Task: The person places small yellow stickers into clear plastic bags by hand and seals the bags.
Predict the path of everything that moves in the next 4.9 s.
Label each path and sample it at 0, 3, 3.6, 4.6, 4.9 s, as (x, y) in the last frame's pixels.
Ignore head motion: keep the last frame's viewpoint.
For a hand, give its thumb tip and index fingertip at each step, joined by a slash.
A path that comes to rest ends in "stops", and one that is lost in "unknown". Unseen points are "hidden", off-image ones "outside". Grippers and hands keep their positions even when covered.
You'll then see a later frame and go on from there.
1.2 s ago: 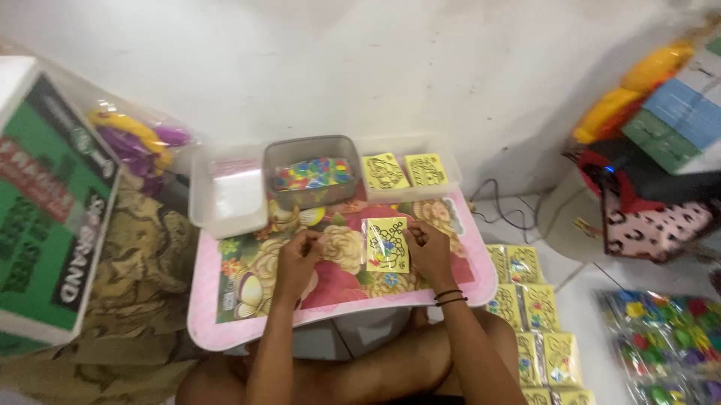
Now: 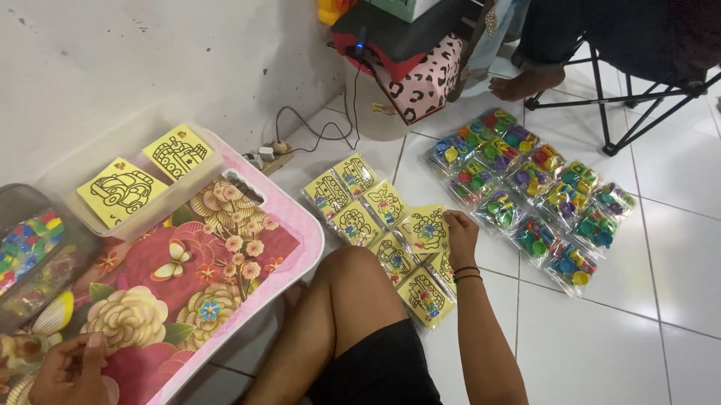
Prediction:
bagged yellow flower sticker: (427, 230) hidden (356, 190) stops
left hand: (97, 341)/(93, 343) (97, 364)/(98, 366) (104, 362)/(103, 348) (82, 359)/(95, 356) (76, 362)/(90, 356)
right hand: (448, 216)/(443, 213) (319, 164)/(303, 135) (159, 302)/(154, 291) (167, 280)/(170, 271) (165, 280)/(169, 272)

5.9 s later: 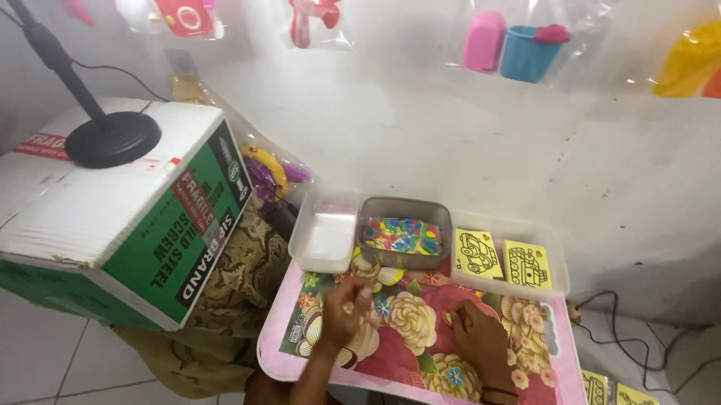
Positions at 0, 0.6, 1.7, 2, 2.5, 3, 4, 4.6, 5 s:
clear plastic bag: hidden (332, 227) (440, 295) (442, 321) (434, 310) (436, 316) (438, 319) (439, 311) (440, 309)
left hand: (369, 292)/(374, 292) (341, 245)/(332, 237) (416, 297)/(416, 293) (431, 332)/(434, 326) (415, 317)/(405, 276) (414, 310)/(417, 307) (416, 302)/(406, 322) (403, 300)/(406, 306) (404, 297)/(407, 308)
right hand: (454, 315)/(455, 314) (455, 315)/(457, 313) (492, 311)/(463, 308) (461, 321)/(458, 314) (472, 315)/(470, 312) (468, 314)/(468, 311) (480, 315)/(467, 329) (525, 283)/(524, 280) (488, 272)/(511, 264)

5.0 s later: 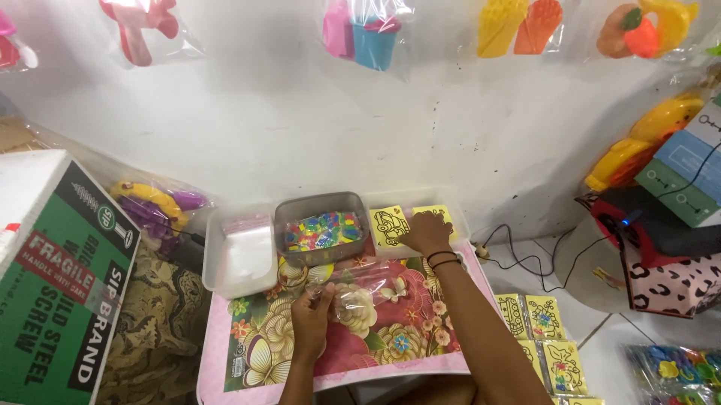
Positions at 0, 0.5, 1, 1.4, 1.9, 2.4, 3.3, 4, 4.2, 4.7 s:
yellow car sticker: (390, 225) (395, 208) (426, 259) (410, 272) (409, 279) (394, 287) (377, 290) (358, 298) stops
left hand: (330, 288)/(336, 297) (331, 289)/(335, 296) (330, 289)/(333, 295) (331, 284)/(335, 298) (338, 285)/(339, 301) (343, 295)/(346, 296) (351, 303)/(351, 298) (350, 300)/(346, 303) (350, 303)/(344, 297) (348, 305)/(342, 290)
right hand: (401, 240)/(419, 227) (409, 221)/(412, 222) (438, 261)/(441, 245) (428, 262)/(435, 250) (428, 265)/(432, 253) (405, 278)/(412, 255) (400, 283)/(400, 275) (394, 293)/(385, 282) (392, 297)/(382, 282) (393, 290)/(385, 283)

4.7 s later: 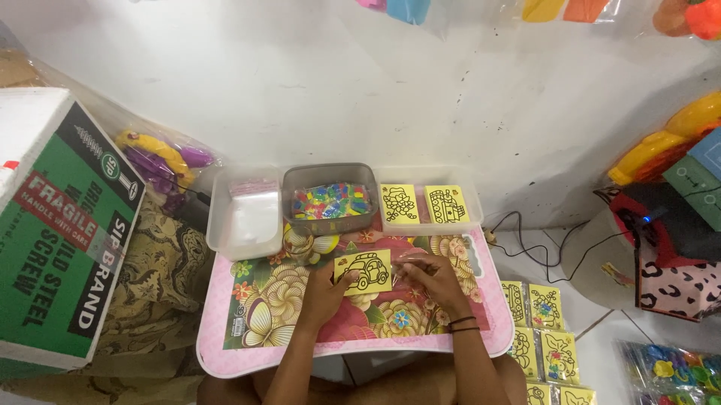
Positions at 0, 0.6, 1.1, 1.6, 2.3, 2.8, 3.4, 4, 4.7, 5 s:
clear plastic bag: (375, 271) (372, 265) (368, 263) (365, 263) (368, 262) (373, 272) (374, 278) (374, 282) (378, 286) (381, 288)
yellow car sticker: (363, 272) (360, 267) (358, 266) (359, 265) (356, 264) (360, 274) (361, 278) (362, 282) (366, 286) (368, 288)
small multicolored packet: hidden hidden hidden (327, 195) (437, 249) (392, 261) (371, 273) (374, 281) (366, 276) (366, 277)
left hand: (356, 277)/(351, 262) (354, 271)/(348, 253) (350, 268)/(352, 260) (352, 265)/(353, 262) (350, 264)/(349, 265) (351, 274)/(352, 266) (353, 278)/(354, 266) (354, 277)/(354, 277) (360, 278)/(355, 286) (362, 279)/(357, 287)
right hand: (404, 267)/(396, 259) (446, 238)/(439, 239) (341, 207)/(334, 206) (333, 206)/(334, 201) (437, 251)/(439, 238) (397, 261)/(399, 248) (380, 277)/(384, 259) (378, 295)/(380, 265) (379, 279)/(382, 269) (382, 275)/(389, 272)

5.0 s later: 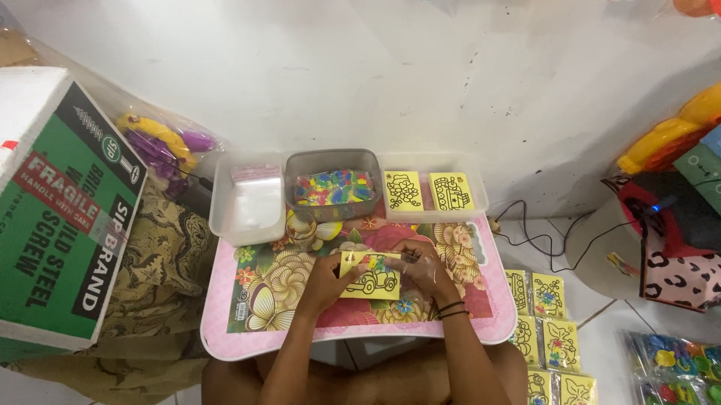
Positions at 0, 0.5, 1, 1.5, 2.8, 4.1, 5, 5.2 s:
clear plastic bag: (382, 276) (384, 276) (385, 276) (384, 275) (369, 261) (361, 267) stops
yellow car sticker: (370, 276) (372, 276) (374, 276) (373, 275) (363, 262) (353, 273) stops
small multicolored packet: (367, 264) (366, 263) (365, 261) (365, 259) (354, 246) hidden hidden hidden
left hand: (363, 266)/(358, 274) (363, 269)/(359, 277) (360, 267)/(356, 279) (360, 265)/(353, 283) (347, 255)/(354, 259) (344, 257)/(354, 252) (344, 254)/(330, 277) (344, 257)/(347, 269)
right hand: (383, 262)/(390, 259) (386, 267)/(385, 260) (382, 263)/(392, 264) (379, 261)/(391, 264) (373, 222)/(370, 215) (310, 233)/(303, 226) (311, 232)/(304, 229) (314, 226)/(309, 224)

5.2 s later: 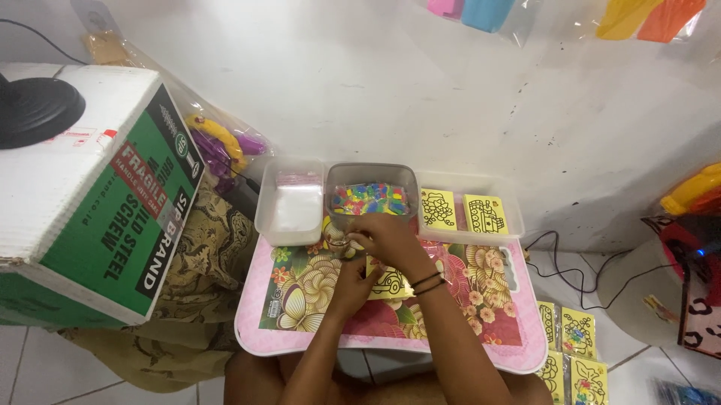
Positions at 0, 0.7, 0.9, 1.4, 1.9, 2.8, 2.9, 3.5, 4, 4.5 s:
thin wooden stick: (344, 236) (480, 244) (466, 259) (469, 256) (465, 257) (458, 259) (459, 258) (452, 250) (435, 266) hidden
right hand: (356, 235)/(351, 233) (470, 257)/(472, 257) (466, 269)/(469, 269) (466, 260)/(467, 260) (464, 285)/(465, 283) (461, 264)/(461, 259) (462, 263)/(463, 259) (457, 253)/(468, 240) (432, 264)/(441, 257) (421, 278)/(425, 270)

